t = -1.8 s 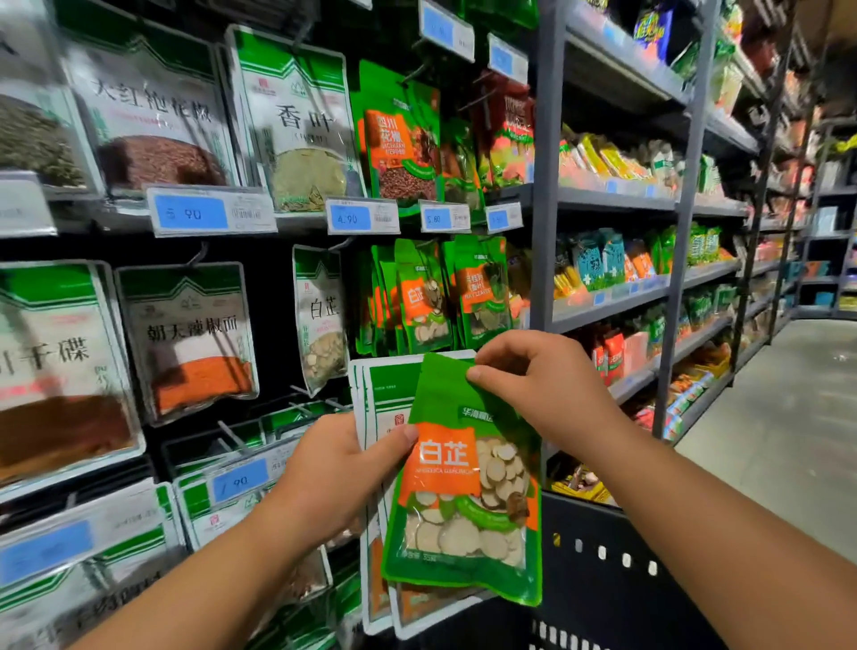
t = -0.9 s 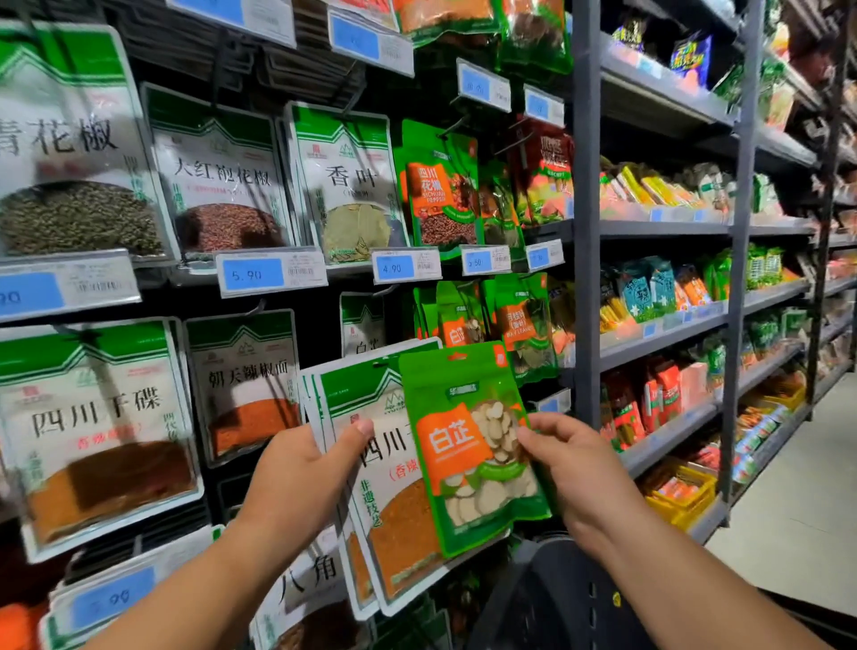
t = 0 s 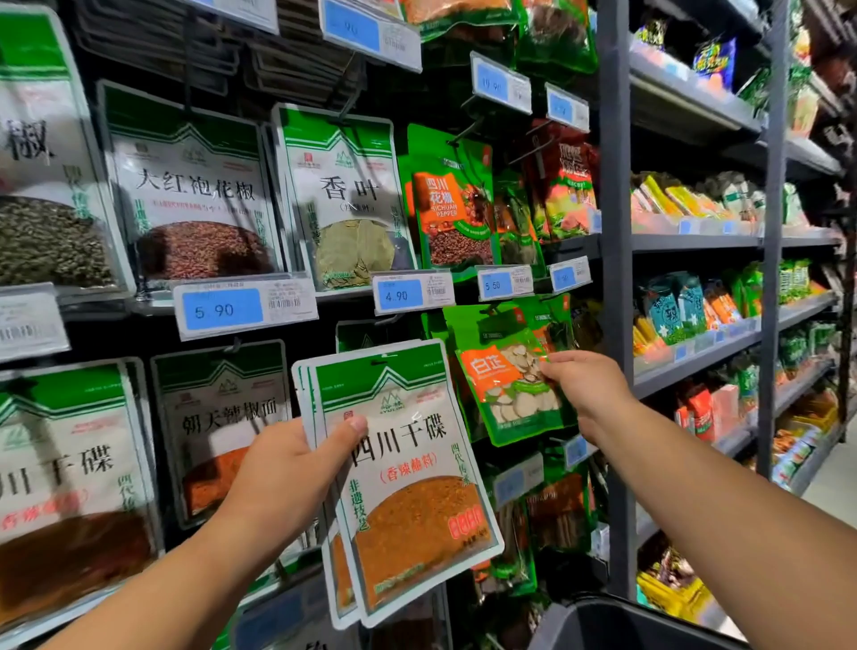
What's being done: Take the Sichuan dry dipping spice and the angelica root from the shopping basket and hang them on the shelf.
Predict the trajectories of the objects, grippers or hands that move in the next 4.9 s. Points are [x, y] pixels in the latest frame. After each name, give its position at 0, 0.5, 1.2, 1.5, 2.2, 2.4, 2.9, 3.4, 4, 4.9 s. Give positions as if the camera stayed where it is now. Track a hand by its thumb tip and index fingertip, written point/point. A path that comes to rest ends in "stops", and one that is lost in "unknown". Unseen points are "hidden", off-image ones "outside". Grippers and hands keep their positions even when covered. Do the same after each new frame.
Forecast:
green angelica root packet: [509, 373] [491, 370] [487, 376] stops
Sichuan dry dipping spice packet: [404, 476] [397, 477] [353, 523] [349, 512] [207, 577] [87, 618] outside [45, 555] [13, 573] [70, 504]
Sichuan dry dipping spice packet: hidden hidden hidden [242, 528] [45, 617] outside outside outside outside outside
Sichuan dry dipping spice packet: hidden hidden hidden [224, 526] [3, 613] outside hidden hidden hidden outside
left hand: [361, 412]/[342, 475] [358, 412]/[348, 456] [301, 446]/[318, 464] [279, 556]/[302, 507] outside/[117, 598] outside outside unknown
right hand: [538, 366]/[540, 358] [525, 364]/[540, 367] [374, 563]/[381, 486] [357, 561]/[373, 496] [249, 585]/[300, 588] [152, 599]/[213, 627] [43, 600]/[61, 607] [45, 532]/[132, 501] [47, 545]/[83, 541] [105, 499]/[133, 524]

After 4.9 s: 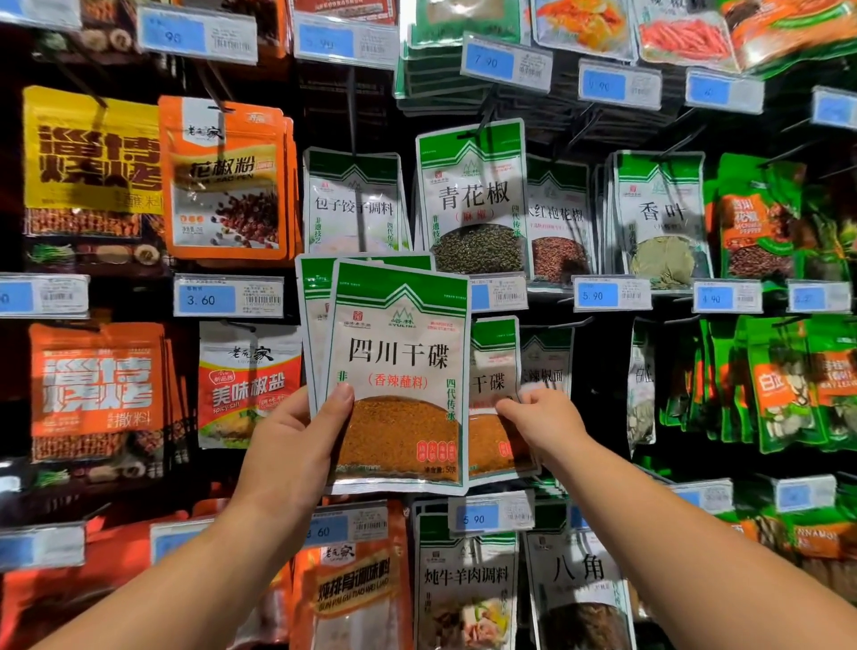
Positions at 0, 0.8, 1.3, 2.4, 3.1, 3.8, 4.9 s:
Sichuan dry dipping spice packet: [398, 375] [406, 381] [434, 389] [483, 408] [481, 399] [482, 401] hidden
Sichuan dry dipping spice packet: [319, 359] [320, 363] [348, 365] [348, 364] [370, 371] [383, 388] [475, 421]
left hand: [347, 390]/[363, 385] [357, 399]/[365, 388] [385, 411]/[383, 391] [335, 406]/[333, 391] [353, 413]/[351, 393] [366, 436]/[366, 412] [448, 449]/[415, 381]
right hand: [497, 403]/[527, 418] [458, 405]/[476, 408] [443, 451]/[450, 421] [499, 446]/[501, 418] [493, 417]/[505, 419] [497, 404]/[523, 401] [498, 428]/[521, 399]

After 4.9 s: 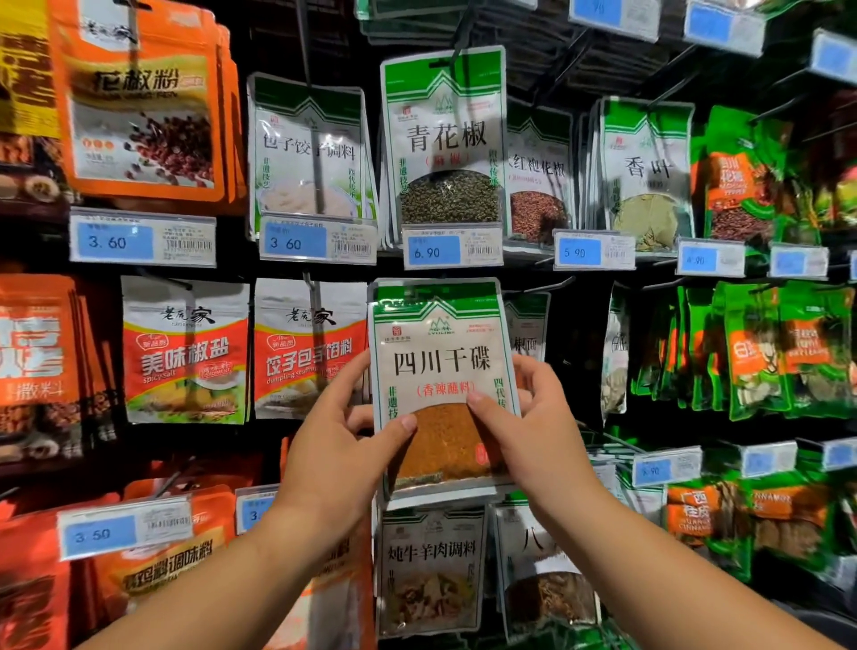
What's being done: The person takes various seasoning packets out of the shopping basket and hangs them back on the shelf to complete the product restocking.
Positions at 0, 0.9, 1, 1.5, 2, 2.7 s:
Sichuan dry dipping spice packet: [443, 389] [445, 373] [442, 373] [431, 372] [424, 367] [421, 365]
left hand: [412, 420]/[376, 343] [417, 400]/[375, 314] [415, 404]/[375, 314] [408, 397]/[362, 318] [400, 383]/[361, 305] [393, 390]/[363, 327]
right hand: [469, 396]/[494, 365] [469, 370]/[503, 305] [467, 370]/[502, 307] [451, 369]/[496, 306] [446, 375]/[486, 313] [446, 378]/[482, 318]

